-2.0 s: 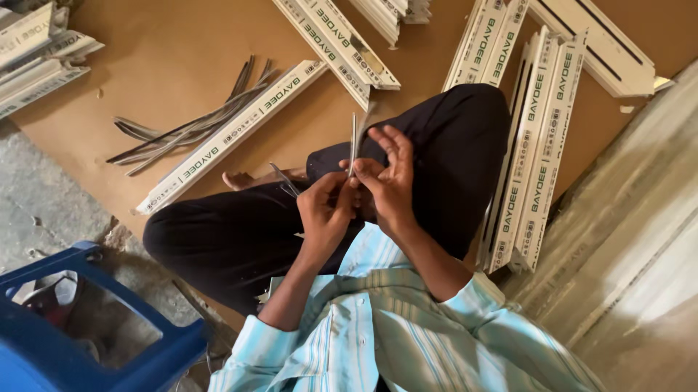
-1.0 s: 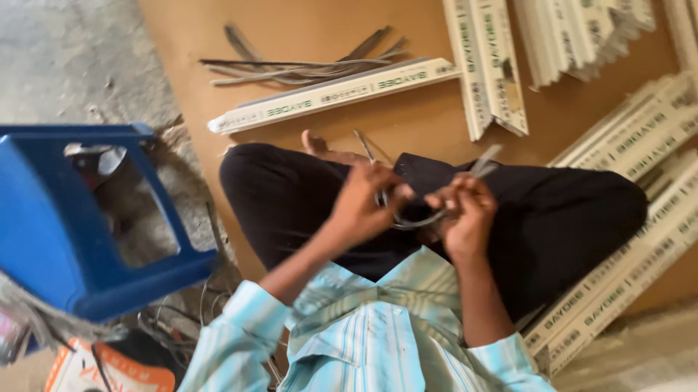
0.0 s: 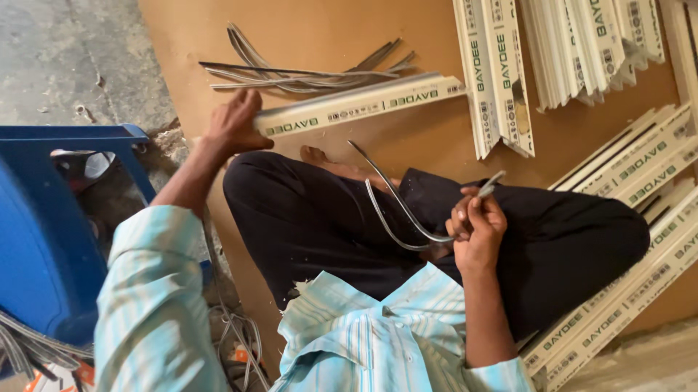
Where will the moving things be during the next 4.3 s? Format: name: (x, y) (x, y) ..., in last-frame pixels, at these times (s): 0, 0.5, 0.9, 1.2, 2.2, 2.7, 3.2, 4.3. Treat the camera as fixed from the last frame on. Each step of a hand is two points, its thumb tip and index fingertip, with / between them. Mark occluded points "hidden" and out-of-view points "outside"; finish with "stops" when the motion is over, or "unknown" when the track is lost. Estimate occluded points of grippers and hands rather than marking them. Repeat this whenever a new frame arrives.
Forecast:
white BAYDEE window profile: (344, 109) (348, 113) (337, 149) (368, 158) (410, 22) (409, 25) (408, 29) (413, 35)
gray weather seal strip: (425, 246) (431, 263) (435, 295) (431, 321) (417, 235) (414, 188) (415, 200) (415, 204)
gray weather seal strip: (425, 233) (432, 248) (436, 283) (432, 304) (414, 207) (422, 152) (415, 166) (416, 171)
left hand: (271, 142)/(255, 98) (277, 157)/(253, 114) (250, 222)/(216, 184) (318, 251)/(300, 182) (420, 64)/(430, 76) (422, 41)/(444, 64) (414, 40)/(444, 73) (428, 52)/(444, 86)
right hand: (475, 198)/(466, 193) (484, 217)/(474, 211) (486, 252)/(477, 245) (475, 278)/(465, 268) (439, 161)/(425, 165) (459, 85)/(457, 82) (438, 99)/(449, 100) (437, 115)/(451, 116)

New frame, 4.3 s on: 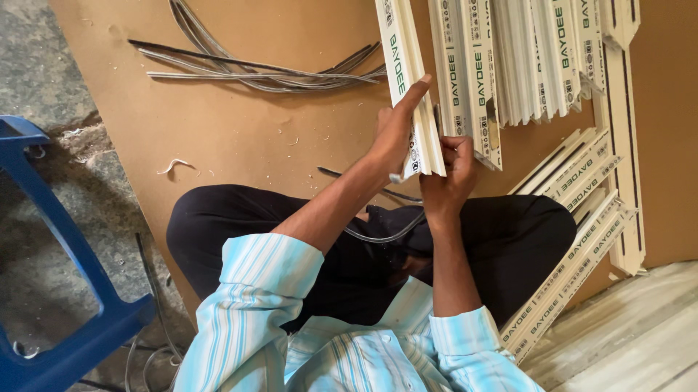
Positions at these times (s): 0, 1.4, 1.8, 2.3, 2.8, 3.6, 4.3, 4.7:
white BAYDEE window profile: (406, 60) (398, 57) (386, 62) (389, 51) (404, 60) (403, 66) stops
gray weather seal strip: (406, 231) (407, 253) (417, 280) (457, 266) (442, 254) (429, 260) stops
gray weather seal strip: (406, 197) (404, 220) (426, 244) (447, 213) (457, 126) stops
left hand: (426, 83)/(432, 113) (414, 102)/(434, 116) (407, 114)/(430, 114) (410, 91)/(426, 96) (423, 89)/(426, 105) (421, 95)/(427, 112) (419, 97)/(424, 115) (421, 95)/(429, 111)
right hand: (427, 143)/(440, 145) (440, 160)/(443, 164) (464, 192)/(467, 195) (523, 212)/(529, 206) (461, 204)/(452, 206) (440, 196)/(439, 194) stops

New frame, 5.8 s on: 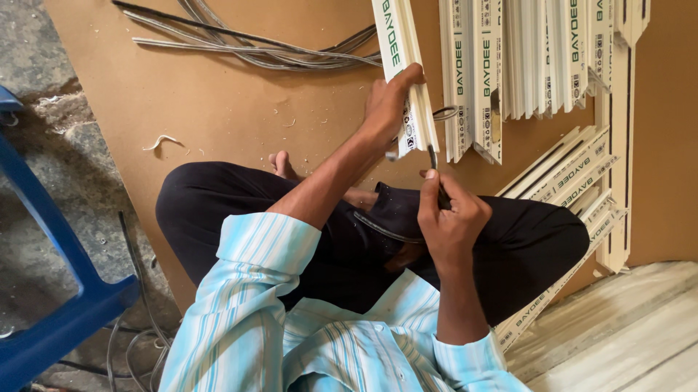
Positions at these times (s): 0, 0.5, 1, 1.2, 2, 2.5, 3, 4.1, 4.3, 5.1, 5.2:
white BAYDEE window profile: (399, 39) (399, 37) (397, 49) (394, 37) (387, 50) (382, 54) (385, 48) (401, 32) (397, 23) (399, 20) (398, 30)
gray weather seal strip: (417, 241) (427, 234) (442, 218) (415, 182) (397, 149) (392, 129) (395, 73) (408, 43) (404, 30) (403, 20) (402, 34)
gray weather seal strip: (450, 112) (451, 110) (437, 124) (431, 129) (411, 150) hidden hidden (440, 175) (441, 167) (455, 161) (446, 187)
left hand: (418, 74)/(423, 92) (419, 74)/(424, 90) (420, 85)/(420, 98) (404, 68)/(415, 99) (384, 75)/(392, 93) (382, 70)/(401, 99) (388, 74)/(408, 93) (403, 70)/(419, 79) (397, 63)/(415, 80) (417, 66)/(413, 68) (416, 74)/(411, 72)
right hand: (434, 172)/(430, 172) (436, 147)/(441, 154) (420, 107)/(425, 99) (410, 66)/(414, 64) (392, 65)/(394, 77) (389, 132)/(387, 129) (390, 73)/(395, 91) (418, 43)/(409, 80) (418, 87)/(413, 90) (433, 130)/(430, 111) (433, 154)/(429, 140)

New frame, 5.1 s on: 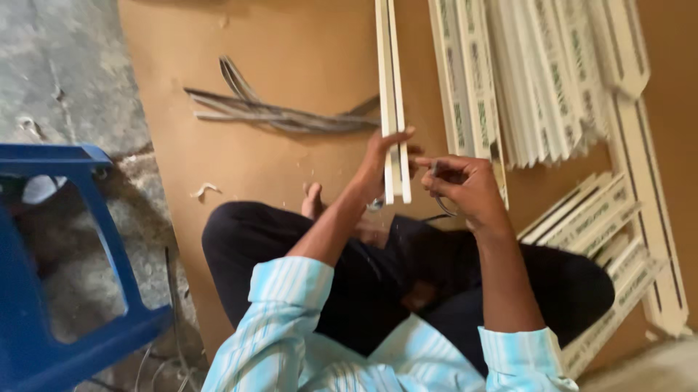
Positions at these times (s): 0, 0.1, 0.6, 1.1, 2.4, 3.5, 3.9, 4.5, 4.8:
white BAYDEE window profile: (390, 93) (390, 100) (401, 128) (400, 127) (406, 141) (407, 137) stops
gray weather seal strip: (445, 209) (438, 233) (415, 246) hidden (422, 312) (421, 315) (418, 313) stops
left hand: (406, 128)/(408, 129) (405, 134)/(407, 133) (406, 131)/(439, 129) (399, 137)/(422, 120) (403, 147)/(429, 125) stops
right hand: (422, 180)/(420, 164) (423, 202)/(420, 190) (409, 250)/(397, 231) unknown

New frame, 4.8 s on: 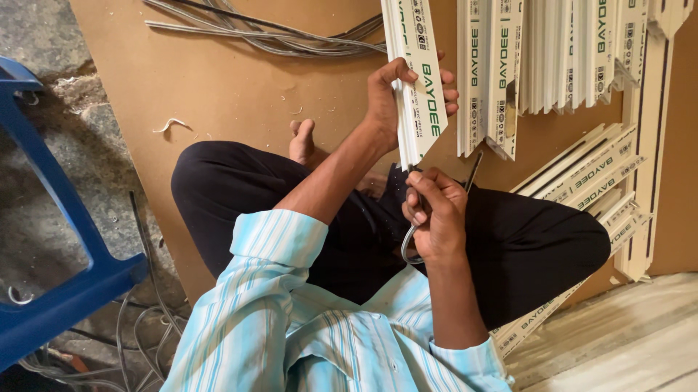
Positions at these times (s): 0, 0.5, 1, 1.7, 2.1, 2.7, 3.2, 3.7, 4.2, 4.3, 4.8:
white BAYDEE window profile: (411, 60) (412, 60) (414, 61) (414, 62) (410, 55) (410, 53) (410, 55) (410, 51) (410, 43) (409, 43) (407, 61)
gray weather seal strip: (411, 260) (410, 260) (410, 261) (407, 255) (413, 257) (411, 251) (416, 261) (422, 260) (419, 242) (423, 252) (408, 251)
left hand: (409, 74)/(443, 53) (409, 75)/(443, 54) (410, 74)/(443, 53) (410, 75)/(444, 53) (407, 73)/(441, 53) (407, 71)/(441, 53) (409, 72)/(441, 53) (410, 71)/(443, 52) (415, 71)/(439, 71) (417, 74)/(439, 80) (414, 148)/(413, 123)
right hand: (415, 177)/(417, 187) (415, 177)/(420, 189) (418, 177)/(421, 188) (414, 172)/(417, 182) (408, 169)/(416, 163) (407, 169)/(414, 168) (407, 185)/(415, 177) (410, 168)/(437, 166) (425, 161)/(439, 146) (440, 159)/(445, 142) (425, 133)/(408, 116)

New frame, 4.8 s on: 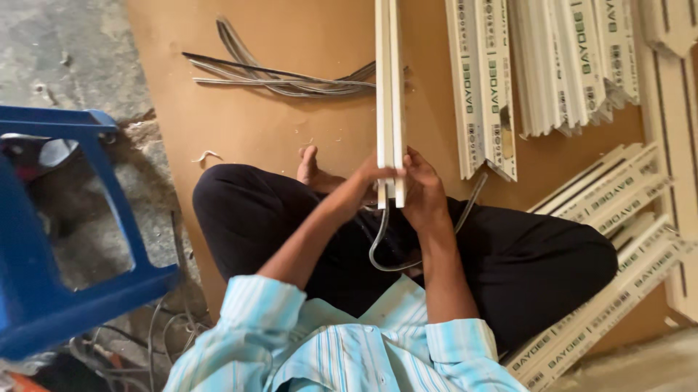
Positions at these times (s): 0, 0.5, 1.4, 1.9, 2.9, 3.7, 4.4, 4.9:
white BAYDEE window profile: (389, 96) (395, 111) (404, 122) (410, 119) (412, 102) (408, 105) (390, 118) (354, 66)
gray weather seal strip: (397, 269) (399, 281) (399, 234) (400, 186) (403, 137) (395, 116) (377, 130) (339, 79)
left hand: (396, 170)/(402, 150) (383, 201)/(391, 185) (397, 193)/(399, 173) (396, 114)/(397, 115) (402, 125)/(401, 130) (392, 100)/(395, 120) (376, 104)/(407, 103) (383, 134)/(380, 127)
right hand: (408, 157)/(397, 144) (399, 167)/(402, 147) (418, 188)/(410, 167) (426, 185)/(412, 168) (430, 172)/(417, 153) (426, 173)/(413, 153) (408, 207)/(395, 179) (360, 260)/(410, 189)

